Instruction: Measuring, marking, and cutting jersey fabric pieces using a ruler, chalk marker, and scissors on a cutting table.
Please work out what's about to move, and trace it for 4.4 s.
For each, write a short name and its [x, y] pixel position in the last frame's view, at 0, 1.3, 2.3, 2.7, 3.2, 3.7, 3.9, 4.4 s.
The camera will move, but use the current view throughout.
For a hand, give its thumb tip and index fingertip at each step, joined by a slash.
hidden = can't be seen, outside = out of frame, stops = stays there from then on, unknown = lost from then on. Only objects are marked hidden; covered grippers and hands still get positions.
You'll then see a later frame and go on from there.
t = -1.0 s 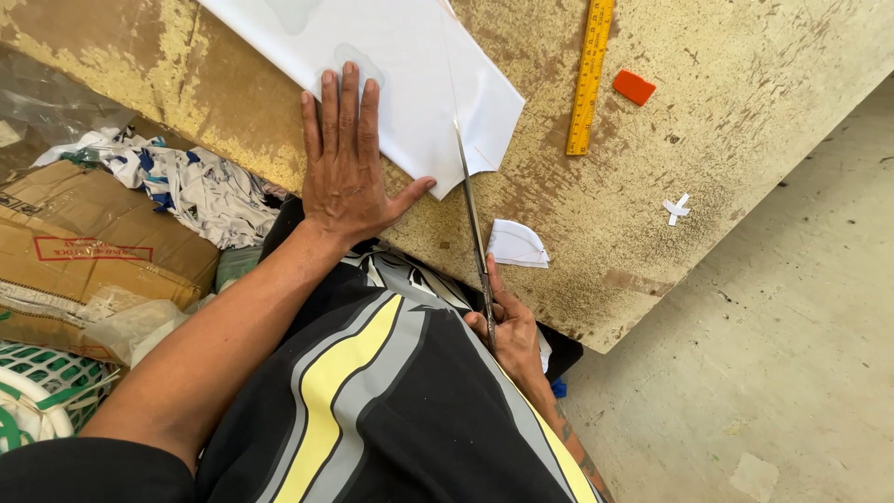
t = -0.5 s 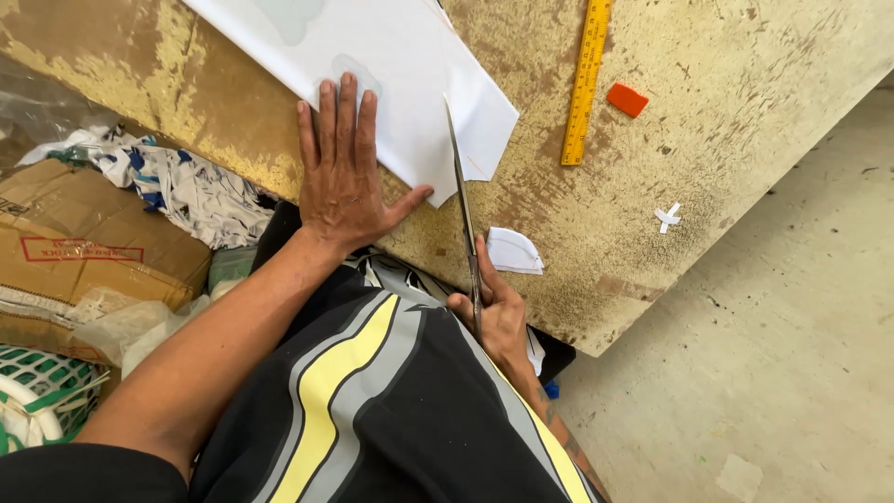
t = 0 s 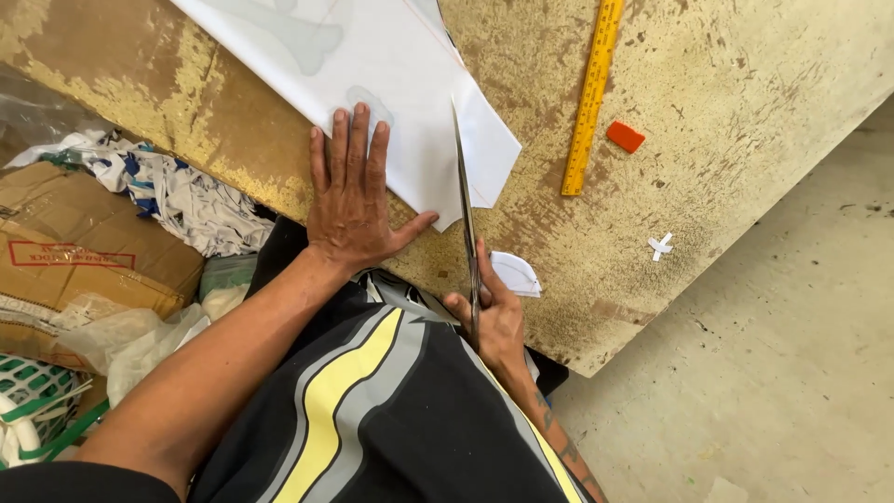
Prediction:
large metal scissors: [469, 235] [467, 188] [538, 288] [458, 326] [494, 305] [483, 293] [481, 292] [472, 287]
angular white fabric piece: [489, 151] [489, 151] [478, 132] [483, 151] stops
left hand: [442, 214]/[380, 127] [433, 205]/[385, 118] [468, 217]/[480, 159] [445, 222]/[478, 169] [469, 219]/[486, 171] [473, 216]/[491, 168] [475, 217]/[491, 169] [481, 216]/[493, 168]
right hand: [446, 289]/[484, 237] [437, 251]/[477, 203] [501, 343]/[536, 301] [415, 380]/[457, 345] [446, 359]/[485, 315] [446, 339]/[489, 302] [442, 339]/[486, 304] [421, 327]/[470, 297]

